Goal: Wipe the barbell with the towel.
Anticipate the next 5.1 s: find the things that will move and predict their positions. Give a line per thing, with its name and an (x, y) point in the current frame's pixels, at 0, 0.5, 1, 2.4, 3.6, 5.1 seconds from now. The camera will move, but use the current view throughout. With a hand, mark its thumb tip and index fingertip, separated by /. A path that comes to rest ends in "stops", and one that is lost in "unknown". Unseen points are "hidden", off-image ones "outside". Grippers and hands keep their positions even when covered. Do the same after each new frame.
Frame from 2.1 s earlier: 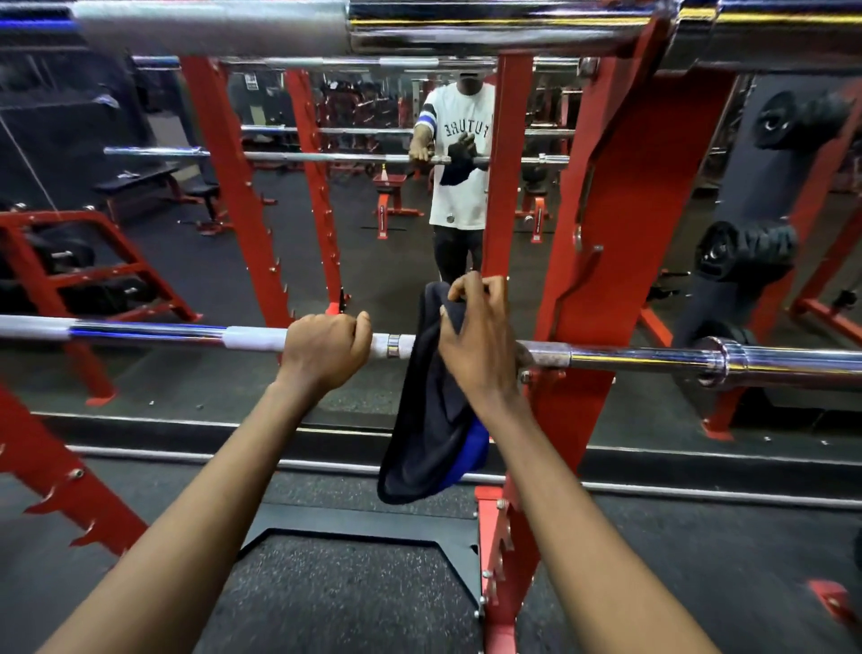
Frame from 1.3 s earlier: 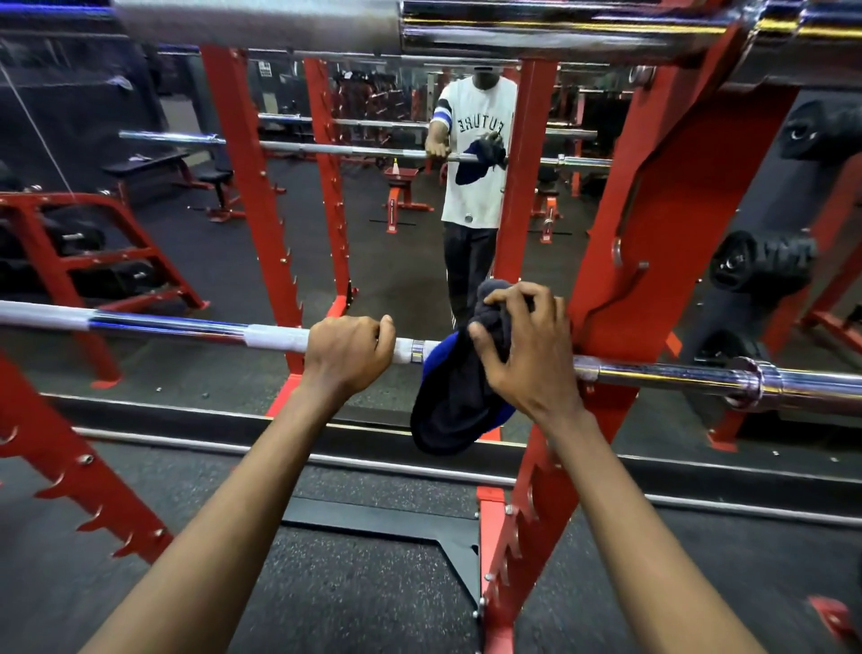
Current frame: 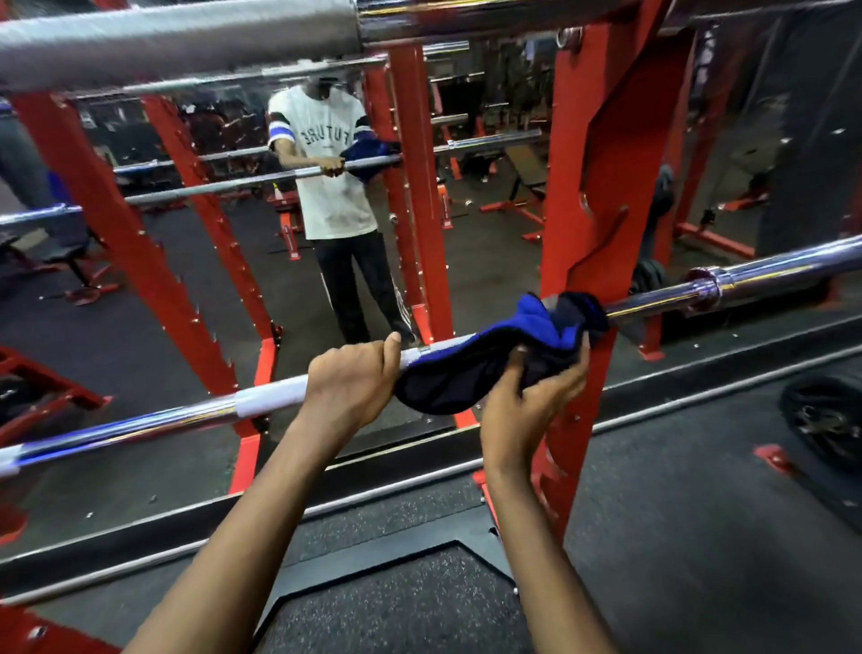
dark grey and blue towel: (501, 351) (488, 377) (476, 403) (384, 409) (269, 440) (166, 463)
left hand: (396, 341)/(385, 353) (353, 352)/(340, 376) (350, 351)/(339, 377) (199, 380)/(196, 384) (143, 442)/(153, 393) outside

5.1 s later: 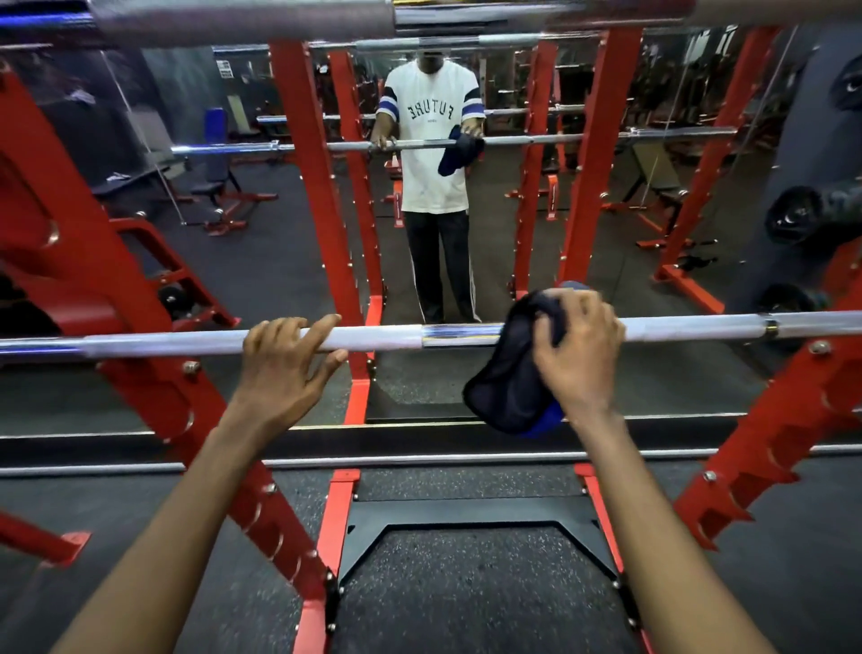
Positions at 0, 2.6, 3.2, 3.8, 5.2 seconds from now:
dark grey and blue towel: (520, 364) (427, 392) (406, 369) (331, 383) (163, 367)
left hand: (339, 347)/(330, 318) (321, 346)/(334, 322) (239, 361)/(246, 323) (188, 351)/(192, 323) (92, 366)/(101, 329)
right hand: (541, 320)/(547, 301) (479, 351)/(477, 344) (411, 327)/(417, 301) (330, 323)/(342, 309) (148, 363)/(136, 338)

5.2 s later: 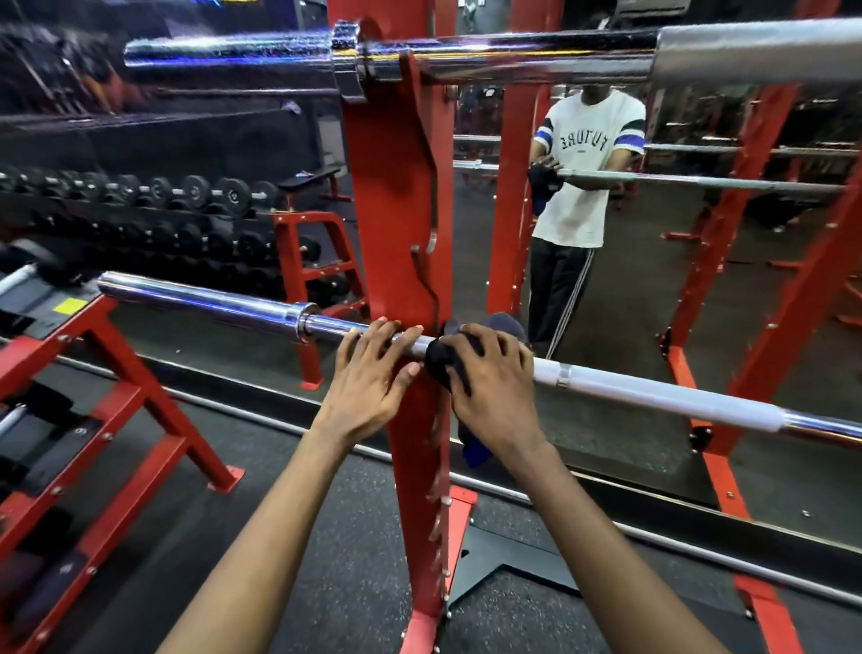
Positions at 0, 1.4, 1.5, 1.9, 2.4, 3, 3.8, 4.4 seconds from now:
dark grey and blue towel: (466, 378) (459, 382) (458, 378) (457, 367) (358, 363) (326, 342) (279, 325) (265, 320)
left hand: (411, 362)/(414, 328) (393, 349)/(417, 329) (396, 350)/(417, 328) (381, 348)/(393, 324) (316, 321)/(327, 304) (255, 311)/(269, 294) (214, 288)/(231, 293) (202, 289)/(218, 281)
right hand: (454, 371)/(448, 344) (452, 309)/(489, 315) (449, 305)/(486, 325) (437, 349)/(486, 321) (355, 340)/(362, 304) (320, 326)/(344, 297) (254, 310)/(267, 291) (246, 308)/(257, 281)

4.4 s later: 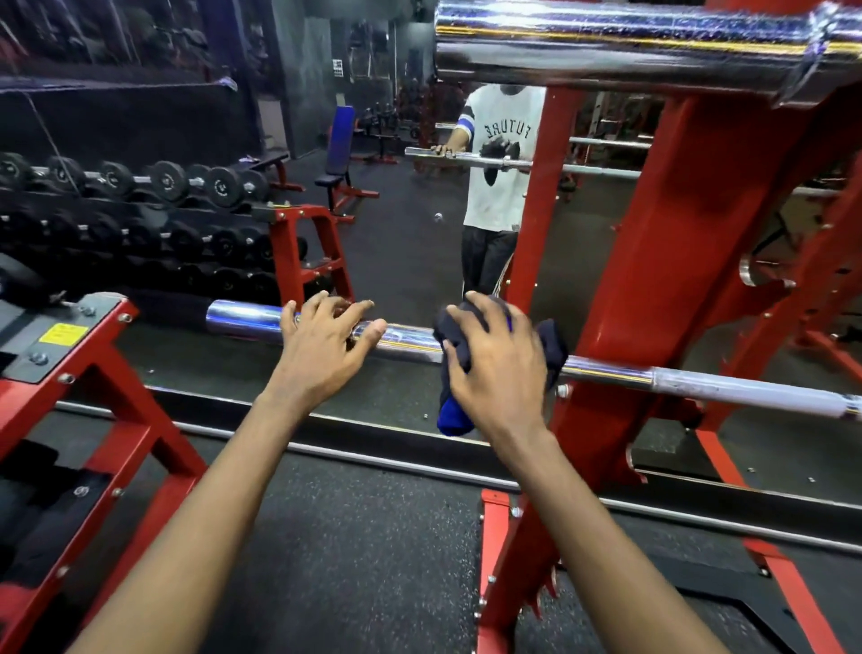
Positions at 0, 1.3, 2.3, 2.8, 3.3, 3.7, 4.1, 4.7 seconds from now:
dark grey and blue towel: (478, 361) (403, 352) (391, 364) (414, 379) (432, 390) (384, 368) (397, 354) (312, 343)
left hand: (374, 323)/(366, 309) (287, 305)/(291, 318) (290, 302)/(293, 318) (287, 303)/(288, 320) (288, 301)/(289, 320) (280, 311)/(288, 315) (254, 312)/(274, 303) (219, 319)/(233, 285)
right hand: (450, 347)/(458, 313) (374, 334)/(396, 309) (395, 356)/(438, 351) unknown

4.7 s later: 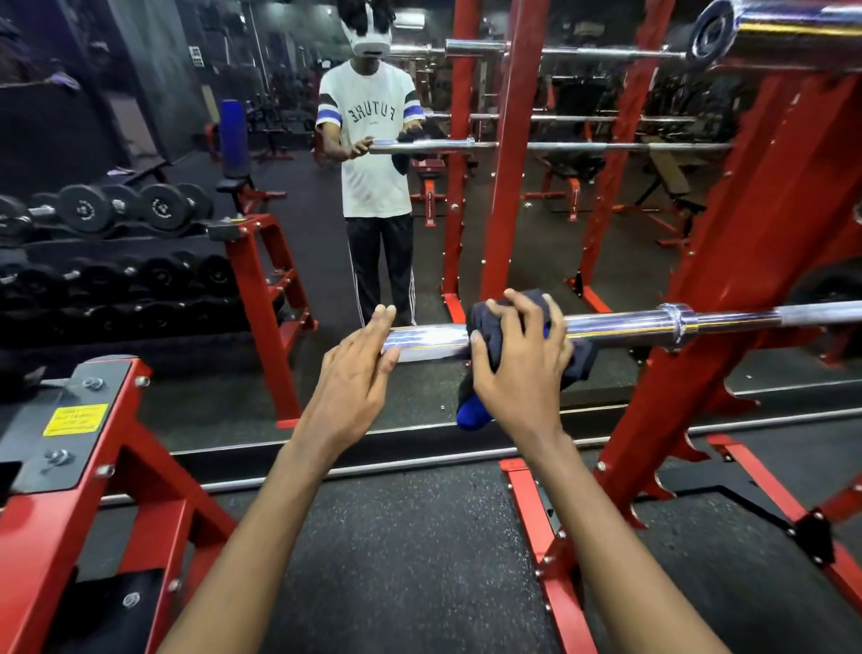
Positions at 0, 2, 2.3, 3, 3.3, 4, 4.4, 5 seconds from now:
dark grey and blue towel: (505, 353) (463, 416) (517, 346) (823, 75) (799, 60) (786, 60) (819, 92) (853, 84)
left hand: (392, 351)/(391, 311) (391, 335)/(400, 319) (436, 332)/(430, 323) (689, 50)/(687, 7) (735, 6)/outside outside outside outside/(739, 2)
right hand: (479, 341)/(493, 316) (492, 377)/(487, 386) (533, 328)/(551, 308) outside outside (791, 8)/outside outside unknown

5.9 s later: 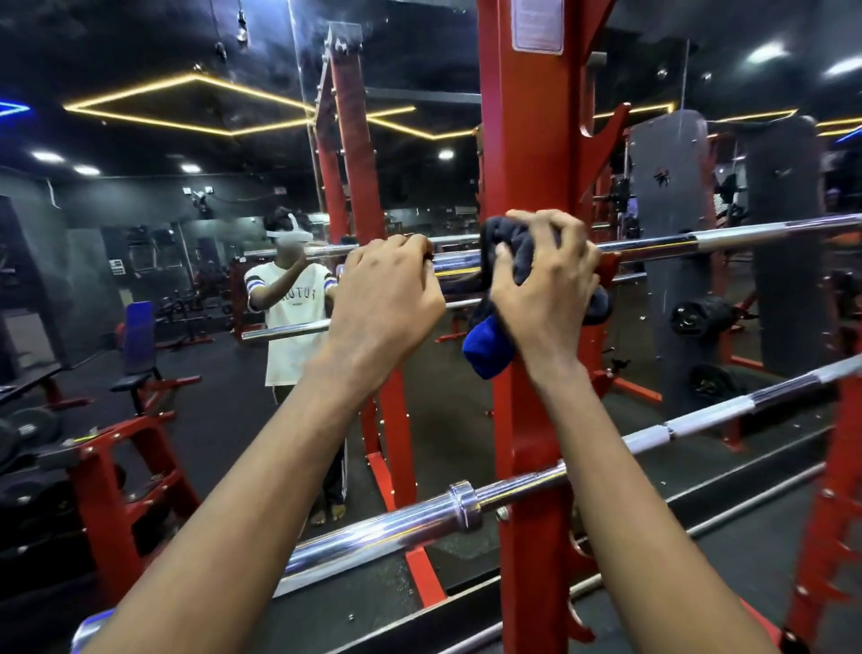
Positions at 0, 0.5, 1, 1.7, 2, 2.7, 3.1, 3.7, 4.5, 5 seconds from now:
dark grey and blue towel: (505, 290) (553, 296) (647, 271) (624, 284) (649, 274) (685, 271) (708, 265) (735, 256) (735, 266) (794, 245)
left hand: (423, 266)/(424, 259) (491, 251)/(477, 258) (546, 257)/(529, 253) (594, 245)/(577, 254) (616, 235)/(589, 242) (668, 269)/(686, 211) (693, 268)/(680, 217) (733, 239)/(725, 210) (737, 229)/(728, 209) (770, 227)/(752, 213)
right hand: (502, 252)/(515, 219) (556, 249)/(556, 226) (654, 241)/(641, 243) (630, 235)/(618, 223) (659, 230)/(657, 218) (689, 236)/(696, 219) (711, 233)/(725, 217) (753, 231)/(768, 218) (783, 255)/(751, 243) (808, 220)/(824, 195)

